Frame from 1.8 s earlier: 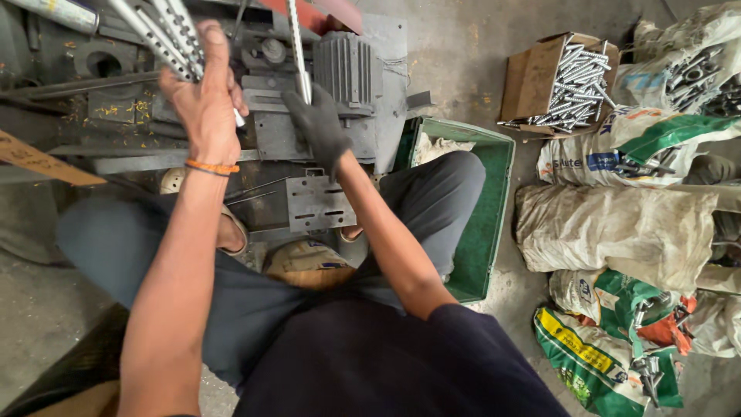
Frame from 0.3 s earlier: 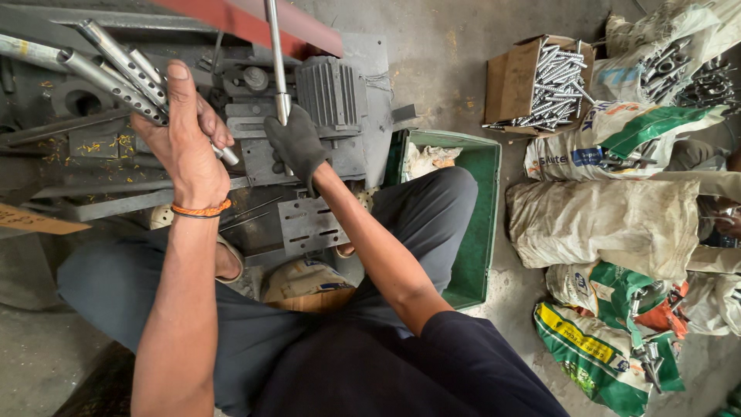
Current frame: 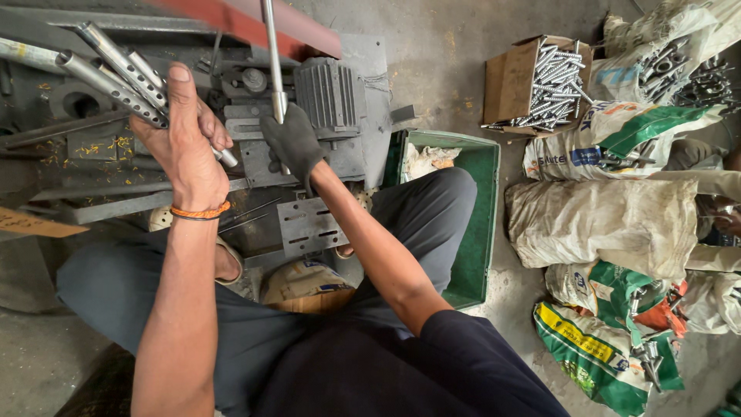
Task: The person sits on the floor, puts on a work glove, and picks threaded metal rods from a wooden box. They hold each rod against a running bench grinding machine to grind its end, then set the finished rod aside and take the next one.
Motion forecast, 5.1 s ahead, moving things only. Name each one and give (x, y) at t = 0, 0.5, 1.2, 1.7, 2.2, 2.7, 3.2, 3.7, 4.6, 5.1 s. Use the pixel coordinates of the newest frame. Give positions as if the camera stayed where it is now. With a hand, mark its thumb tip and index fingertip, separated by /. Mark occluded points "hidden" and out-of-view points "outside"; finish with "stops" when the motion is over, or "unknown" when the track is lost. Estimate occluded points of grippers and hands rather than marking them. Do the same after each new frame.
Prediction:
bunch of perforated metal tubes: (145, 94) (141, 94) (146, 93) (146, 93) (145, 92) (145, 91) (143, 86) (143, 84) (148, 84) (155, 80)
steel holder rod with handle: (280, 107) (276, 91) (272, 69) (272, 54) (266, 38) (263, 28) (264, 26) (266, 27) (271, 59) (268, 95)
perforated metal tube: (272, 43) (269, 37) (267, 28) (268, 21) (263, 12) (261, 5) (262, 3) (264, 3) (265, 16) (258, 37)
left hand: (178, 74)/(165, 95) (176, 71)/(161, 90) (183, 73)/(166, 89) (185, 73)/(168, 84) (185, 75)/(168, 86) (182, 74)/(167, 85) (182, 67)/(179, 82) (183, 68)/(178, 82) (198, 67)/(184, 87) (199, 67)/(172, 83)
right hand: (261, 117)/(271, 125) (255, 99)/(264, 113) (246, 70)/(258, 88) (241, 54)/(249, 68) (239, 39)/(247, 59) (237, 29)/(244, 49) (242, 35)/(233, 45) (244, 31)/(242, 46) (240, 66)/(253, 82) (244, 104)/(257, 122)

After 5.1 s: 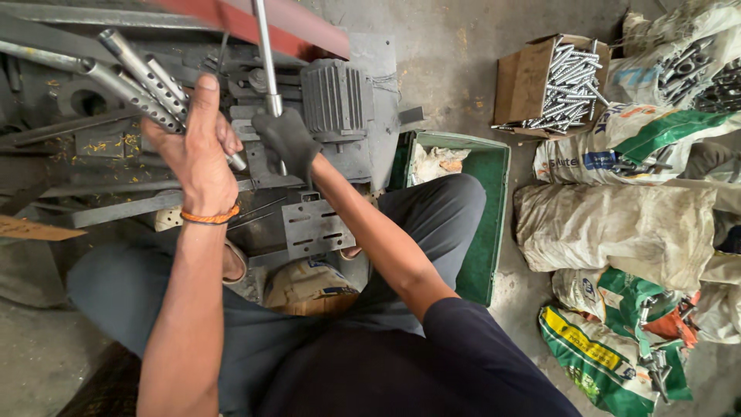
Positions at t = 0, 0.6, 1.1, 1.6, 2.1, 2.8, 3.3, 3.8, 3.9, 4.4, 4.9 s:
bunch of perforated metal tubes: (160, 96) (228, 113) (188, 126) (167, 130) (220, 107) (161, 103) (157, 96) (156, 97) (157, 97) (164, 96) (168, 105)
steel holder rod with handle: (274, 105) (306, 141) (373, 204) (341, 236) (320, 169) (284, 132) (273, 101) (273, 57) (274, 50) (275, 37) (286, 85)
perforated metal tube: (265, 46) (278, 104) (226, 126) (219, 116) (296, 94) (273, 68) (266, 43) (269, 24) (270, 22) (274, 15) (280, 38)
left hand: (204, 84)/(177, 97) (221, 119)/(225, 85) (162, 133)/(151, 122) (171, 91)/(195, 104) (260, 105)/(259, 115) (193, 78)/(195, 94) (192, 76)/(186, 94) (195, 74)/(181, 97) (195, 73)/(185, 96) (198, 72)/(193, 94) (192, 77)/(207, 96)
right hand: (250, 114)/(263, 132) (286, 165)/(294, 153) (363, 214)/(354, 192) (347, 243)/(336, 250) (303, 178)/(306, 188) (263, 146)/(275, 161) (249, 113)/(261, 128) (249, 69)/(260, 81) (248, 58)/(262, 74) (245, 35)/(265, 67) (260, 88)/(264, 103)

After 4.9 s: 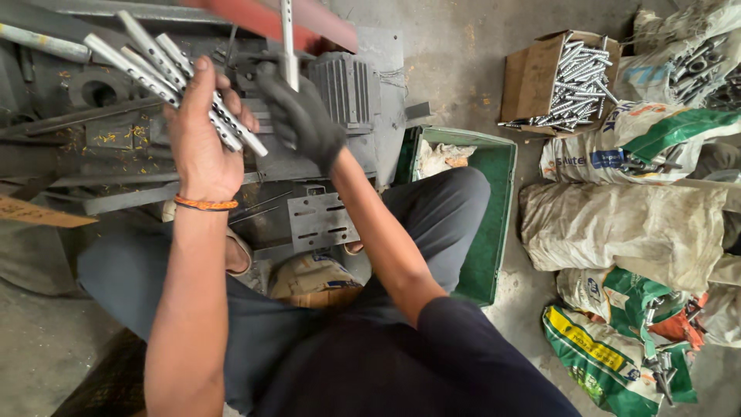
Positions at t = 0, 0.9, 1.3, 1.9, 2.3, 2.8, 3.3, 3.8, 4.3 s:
bunch of perforated metal tubes: (176, 88) (229, 115) (226, 114) (185, 96) (198, 82) (179, 84) (206, 94) (184, 96) (169, 97)
steel holder rod with handle: (292, 73) (389, 195) (426, 242) (352, 233) (313, 133) (293, 110) (286, 110) stops
perforated metal tube: (287, 25) hidden hidden (239, 117) (295, 67) (281, 38) (276, 38) stops
left hand: (200, 61)/(214, 81) (202, 72)/(197, 86) (201, 70)/(214, 94) (222, 75)/(217, 82) (242, 79)/(242, 89) (211, 61)/(218, 89) (226, 70)/(245, 94) (209, 69)/(219, 110) (192, 65)/(208, 105)
right hand: (266, 75)/(270, 90) (470, 260)/(464, 273) (421, 255)/(417, 253) (339, 242)/(344, 237) (295, 135)/(301, 149) (276, 121)/(285, 128) (269, 122)/(279, 130) (265, 119)/(278, 129) (263, 115)/(275, 128)

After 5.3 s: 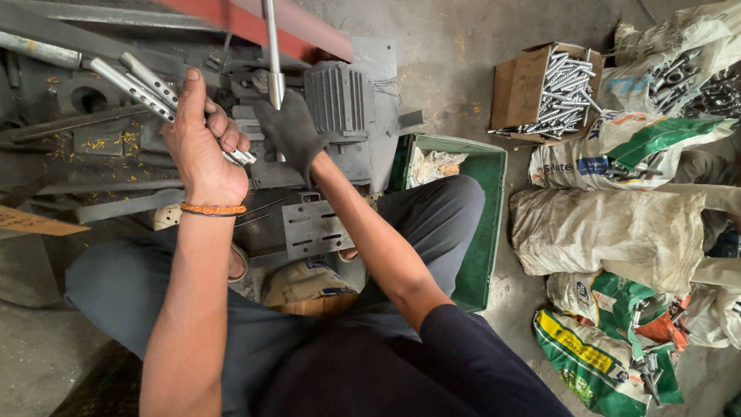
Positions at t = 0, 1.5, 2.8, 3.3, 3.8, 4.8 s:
bunch of perforated metal tubes: (164, 104) (160, 104) (160, 100) (163, 102) (240, 101) (190, 131)
steel holder rod with handle: (277, 90) (275, 36) (258, 38) (288, 87) (309, 132) (335, 228)
perforated metal tube: (272, 35) (273, 9) (253, 9) (283, 33) hidden hidden
perforated metal tube: hidden hidden hidden hidden (280, 83) (220, 112)
left hand: (188, 73)/(202, 113) (184, 74)/(201, 116) (184, 71)/(199, 113) (191, 74)/(201, 113) (246, 109)/(240, 70) (178, 79)/(183, 110)
right hand: (258, 104)/(268, 116) (253, 38)/(264, 63) (239, 58)/(243, 74) (262, 98)/(274, 111) (286, 146)/(304, 154) (339, 233)/(329, 243)

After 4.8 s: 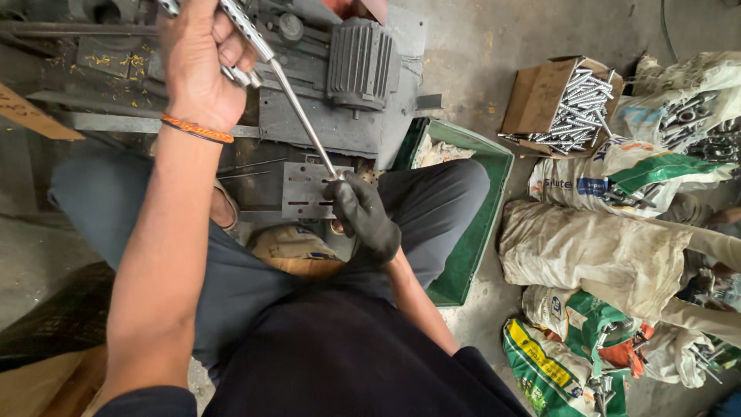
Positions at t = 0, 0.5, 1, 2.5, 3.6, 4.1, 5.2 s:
bunch of perforated metal tubes: (211, 41) (271, 23) outside outside outside outside outside
steel holder rod with handle: (338, 182) (336, 109) (313, 59) outside outside outside (317, 29)
perforated metal tube: (245, 28) (334, 35) outside outside outside outside outside
left hand: outside/(207, 16) (317, 40)/(308, 48) outside/(251, 10) outside/(240, 10) outside/(232, 15) outside/(231, 13) outside/(233, 8)
right hand: (341, 186)/(329, 197) (328, 110)/(316, 126) (292, 66)/(300, 79) outside/(300, 12) outside/(307, 3) outside/(305, 4) (286, 31)/(286, 45)

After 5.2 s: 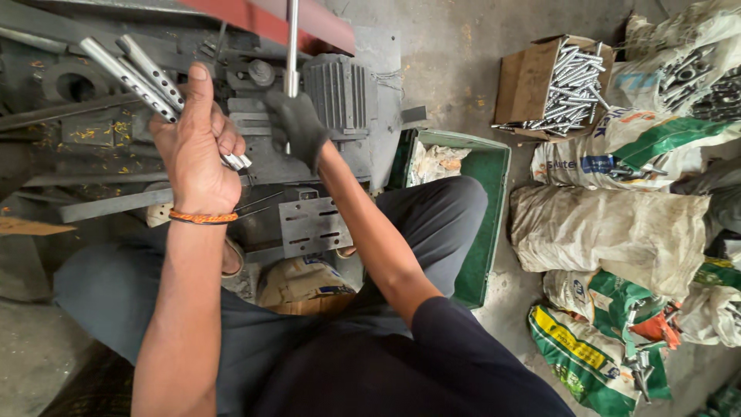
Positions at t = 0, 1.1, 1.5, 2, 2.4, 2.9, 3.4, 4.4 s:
bunch of perforated metal tubes: (156, 95) (242, 136) (277, 152) (306, 154) (282, 152) (279, 148) (253, 147) (238, 123)
steel holder rod with handle: (291, 83) (318, 180) (341, 194) (365, 222) (498, 271) (478, 284) (375, 280) (300, 125)
perforated metal tube: (293, 34) (299, 136) (327, 151) (352, 147) (531, 222) hidden hidden hidden
perforated metal tube: hidden hidden hidden hidden hidden hidden (281, 142) (287, 55)
left hand: (197, 67)/(201, 99) (289, 124)/(286, 118) (322, 159)/(330, 140) (343, 175)/(347, 165) (271, 124)/(304, 137) (260, 117)/(280, 112) (241, 114)/(261, 103) (275, 107)/(274, 119)
right hand: (260, 92)/(262, 106) (299, 191)/(303, 185) (318, 204)/(325, 204) (342, 227)/(347, 219) (480, 271)/(478, 289) (476, 289)/(461, 303) (370, 291)/(360, 280) (277, 130)/(282, 142)

